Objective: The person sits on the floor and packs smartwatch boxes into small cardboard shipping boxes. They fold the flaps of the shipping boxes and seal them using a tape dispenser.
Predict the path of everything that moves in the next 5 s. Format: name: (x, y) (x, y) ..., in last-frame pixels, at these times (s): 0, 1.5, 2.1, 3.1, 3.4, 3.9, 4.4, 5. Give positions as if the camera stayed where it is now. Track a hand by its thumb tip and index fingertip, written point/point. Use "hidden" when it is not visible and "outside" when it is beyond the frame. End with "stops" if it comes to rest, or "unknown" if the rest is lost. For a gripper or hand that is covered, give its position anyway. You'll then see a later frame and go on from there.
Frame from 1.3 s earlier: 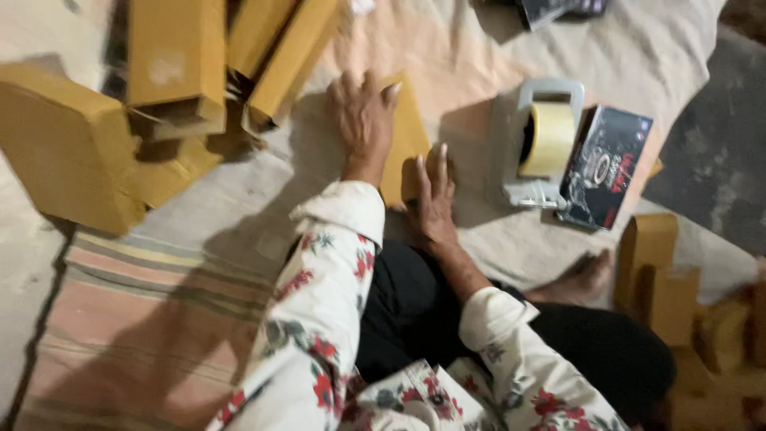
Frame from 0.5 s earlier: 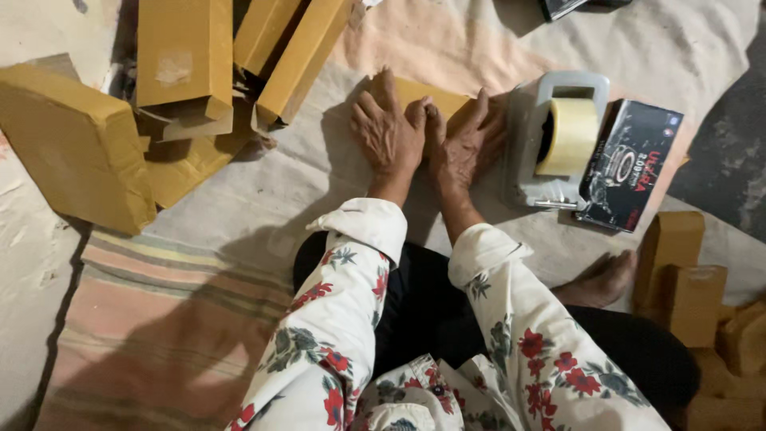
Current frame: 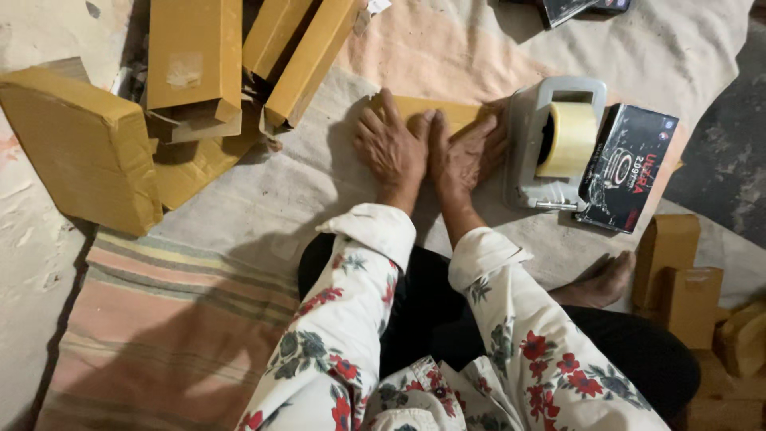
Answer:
small brown cardboard shipping box: (436, 129) (732, 291) hidden hidden hidden hidden hidden hidden
black ULTRA smartwatch box (printed cover): (627, 169) (627, 169) (627, 169) (460, 125) (378, 122) (360, 91) (369, 91) (347, 92)
left hand: (428, 106)/(383, 85) (405, 239)/(394, 236) (376, 247)/(350, 235) (365, 198)/(345, 190) (408, 138)/(367, 123) (369, 108)/(356, 117) (380, 114)/(365, 128) (357, 117)/(328, 89)
right hand: (453, 114)/(491, 111) outside/(738, 296) (663, 211)/(664, 205) (488, 151)/(484, 148) (399, 159)/(397, 137) (375, 145)/(370, 124) (386, 142)/(387, 125) (441, 165)/(440, 149)

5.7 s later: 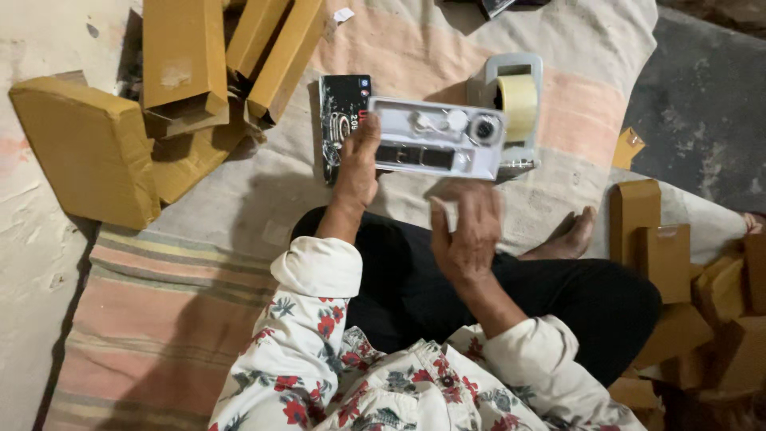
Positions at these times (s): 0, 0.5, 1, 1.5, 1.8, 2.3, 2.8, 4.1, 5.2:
black ULTRA smartwatch box (printed cover): (343, 126) (343, 126) (343, 126) (343, 126) (344, 124) (384, 157) (382, 154) (415, 120) (482, 183)
white tray with smartwatch and strap: (436, 139) (467, 142) (463, 106) (473, 135) (476, 131) (483, 115) (467, 117) (418, 144) hidden
left hand: (371, 114)/(389, 116) (371, 112)/(396, 119) (390, 115)/(406, 105) (420, 116)/(430, 116) (384, 150)/(331, 106) (368, 180)/(383, 137) (373, 171)/(383, 139) (370, 157)/(383, 99) (433, 219)/(431, 157)
right hand: (428, 190)/(448, 175) (390, 124)/(411, 86) (463, 116)/(466, 103) (503, 153)/(494, 154) (492, 164)/(488, 156) (481, 152)/(481, 135) (471, 151)/(468, 140) (443, 170)/(440, 162) (449, 155)/(477, 125)

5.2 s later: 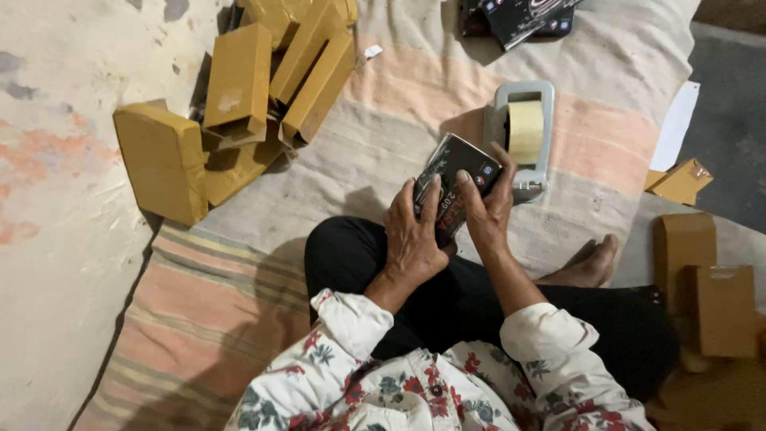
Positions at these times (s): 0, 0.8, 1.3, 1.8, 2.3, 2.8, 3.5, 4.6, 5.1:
black ULTRA smartwatch box (printed cover): (455, 186) (421, 188) (429, 178) (440, 187) (434, 206) (450, 162) stops
brown cardboard shipping box with torn flap: (318, 89) (318, 89) (318, 89) (323, 77) (372, 129) (396, 195) (376, 265) (261, 341) (283, 347)
brown cardboard shipping box with loose tape: (304, 51) (304, 51) (304, 51) (304, 51) (391, 95) (408, 138) (409, 169) (471, 299) (474, 320)
left hand: (449, 236)/(441, 176) (449, 220)/(408, 148) (450, 192)/(393, 121) (318, 115)/(295, 97) (393, 162)/(392, 155) (453, 261)/(426, 249) (406, 234)/(399, 212) (276, 289)/(281, 285) (298, 297)/(302, 293)
right hand: (462, 177)/(490, 150) (431, 204)/(439, 168) (433, 194)/(446, 161) (437, 198)/(453, 181) (449, 186)/(455, 161) (465, 193)/(460, 174) (422, 220)/(456, 166) (408, 251)/(401, 241) (413, 290)/(416, 278)

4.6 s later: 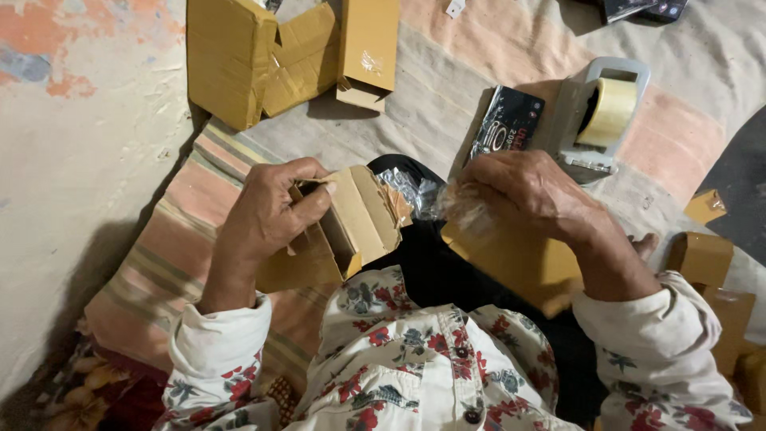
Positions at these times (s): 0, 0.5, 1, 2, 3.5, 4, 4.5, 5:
black ULTRA smartwatch box (printed cover): (505, 129) (505, 129) (505, 129) (505, 129) (505, 129) (505, 129) (505, 129) (500, 113)
brown cardboard shipping box with torn flap: (317, 237) (332, 253) (238, 269) (340, 283) (300, 154) stops
brown cardboard shipping box with loose tape: (517, 257) (517, 279) (665, 303) (334, 149) (342, 168) stops
small brown cardboard shipping box with tape patch: (369, 48) (369, 48) (369, 48) (369, 48) (510, 169) (444, 234) (413, 220) (419, 208)
left hand: (329, 192)/(328, 192) (342, 209)/(341, 208) (250, 229)/(263, 212) (330, 222)/(334, 209) (459, 188)/(477, 207) (419, 203)/(416, 179) (384, 166)/(395, 159) (374, 179)/(393, 168)
right hand: (473, 191)/(467, 179) (463, 232)/(465, 223) (582, 250)/(578, 246) (330, 199)/(313, 178) (526, 162)/(537, 157) (479, 158)/(470, 175) (466, 166)/(458, 162) (483, 134)/(531, 129)

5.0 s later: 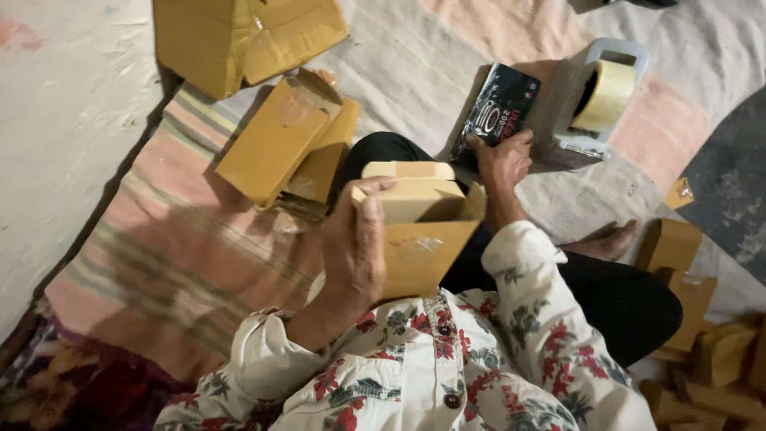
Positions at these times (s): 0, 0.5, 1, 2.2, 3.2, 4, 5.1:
black ULTRA smartwatch box (printed cover): (497, 116) (588, 103) (575, 158) (432, 242) hidden hidden hidden
small brown cardboard shipping box with tape patch: (416, 239) (423, 278) (430, 334) (422, 327) (425, 321) (425, 327) (509, 236)
left hand: (367, 200)/(388, 183) (397, 201)/(411, 202) (410, 232)/(429, 225) (399, 233)/(404, 236) (413, 224)/(433, 220) (440, 283)/(432, 244) (546, 208)/(548, 195)
right hand: (477, 137)/(525, 135) (575, 153)/(583, 136) (562, 205)/(567, 182) (478, 258)/(476, 245) (488, 238)/(477, 231) (474, 259)/(466, 246) (619, 171)/(614, 182)

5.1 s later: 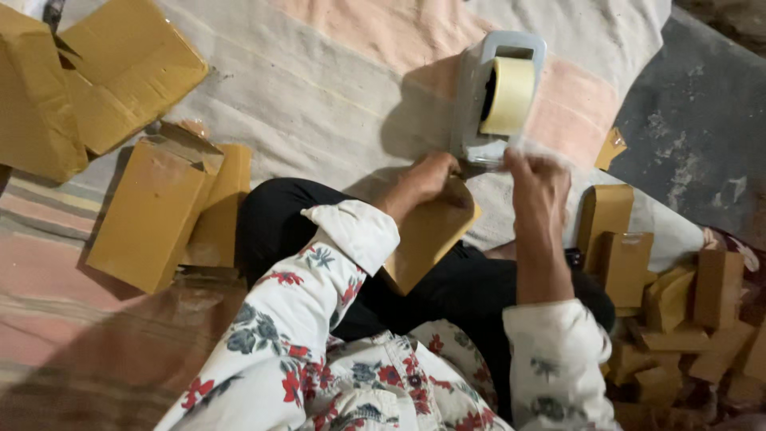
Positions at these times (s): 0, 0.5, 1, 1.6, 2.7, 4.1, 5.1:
small brown cardboard shipping box with tape patch: (429, 233) (421, 239) (369, 214) (309, 300) (310, 273) (309, 235) (373, 82)
left hand: (463, 189)/(463, 175) (458, 201)/(447, 172) (381, 181)/(355, 152) (334, 296)/(276, 302) (282, 361)/(269, 313) (285, 238)/(221, 210) (355, 53)/(322, 39)
right hand: (512, 149)/(512, 159) (484, 183)/(478, 197) (486, 204)/(477, 218) (365, 287)/(366, 301) (361, 271)/(352, 249) (386, 214)/(387, 208) (369, 72)/(414, 54)

